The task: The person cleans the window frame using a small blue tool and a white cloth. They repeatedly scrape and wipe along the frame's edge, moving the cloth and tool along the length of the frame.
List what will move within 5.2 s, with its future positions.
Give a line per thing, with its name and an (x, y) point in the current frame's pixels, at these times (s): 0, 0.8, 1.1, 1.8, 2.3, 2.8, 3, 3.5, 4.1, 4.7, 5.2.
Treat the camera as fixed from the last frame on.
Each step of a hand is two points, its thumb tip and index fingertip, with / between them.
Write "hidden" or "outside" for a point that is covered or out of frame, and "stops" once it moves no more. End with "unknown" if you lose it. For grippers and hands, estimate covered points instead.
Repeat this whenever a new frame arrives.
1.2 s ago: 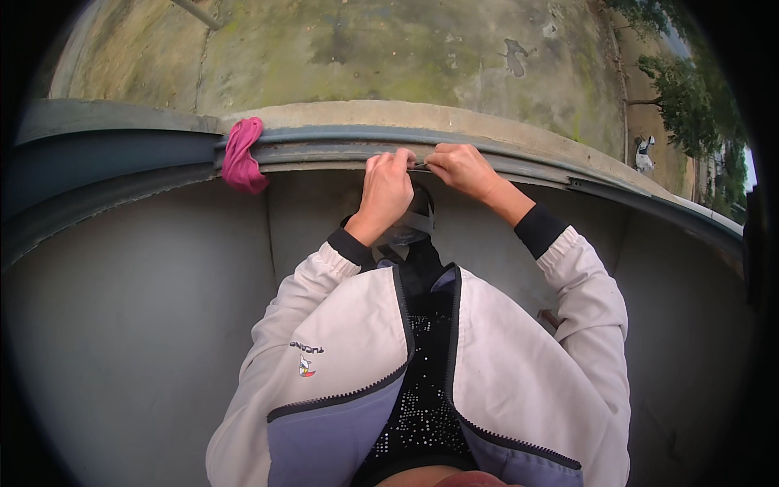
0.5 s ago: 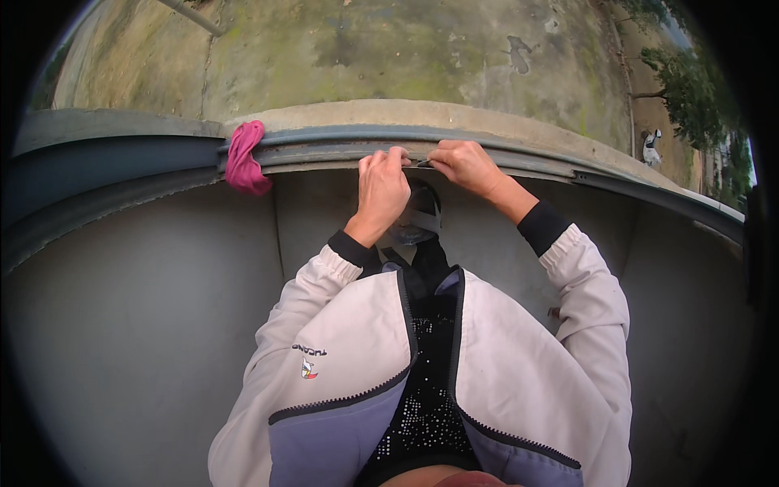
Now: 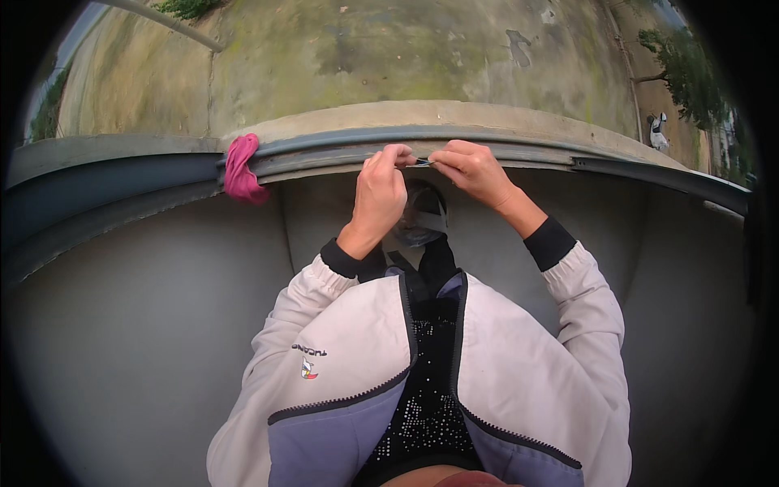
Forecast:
small blue scraper tool: (424, 161) (426, 237) (425, 241) (443, 230) (444, 238) (443, 233) (443, 228) (437, 213) (437, 205) (470, 196) (466, 157)
left hand: (393, 170)/(406, 154) (399, 231)/(405, 223) (400, 232)/(404, 225) (436, 229)/(439, 222) (436, 230)/(439, 231) (434, 227)/(436, 229) (431, 223)/(434, 227) (424, 206)/(429, 210) (429, 201)/(433, 204) (457, 194)/(463, 191) (339, 172)/(343, 168)
right hand: (439, 167)/(434, 160) (425, 225)/(430, 229) (426, 230)/(431, 233) (445, 233)/(447, 229) (450, 240)/(450, 237) (449, 236)/(450, 231) (447, 233)/(450, 225) (444, 217)/(445, 210) (447, 210)/(442, 202) (485, 205)/(485, 201) (479, 159)/(481, 161)

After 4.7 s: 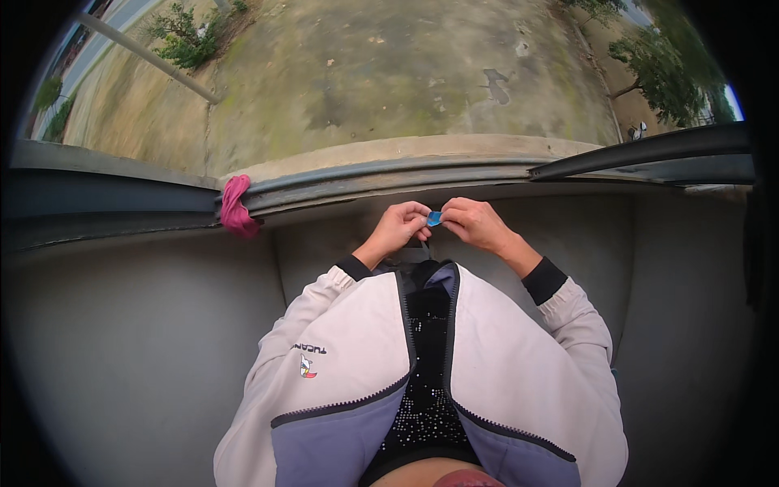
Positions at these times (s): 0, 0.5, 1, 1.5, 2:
small blue scraper tool: (433, 218) (428, 184) (382, 190) stops
left hand: (422, 218)/(428, 215) (319, 206)/(322, 204) (344, 207)/(347, 204) (374, 204)/(379, 196) (370, 205)/(377, 197)
right hand: (447, 223)/(447, 220) (440, 185)/(442, 186) (393, 192)/(400, 192) stops

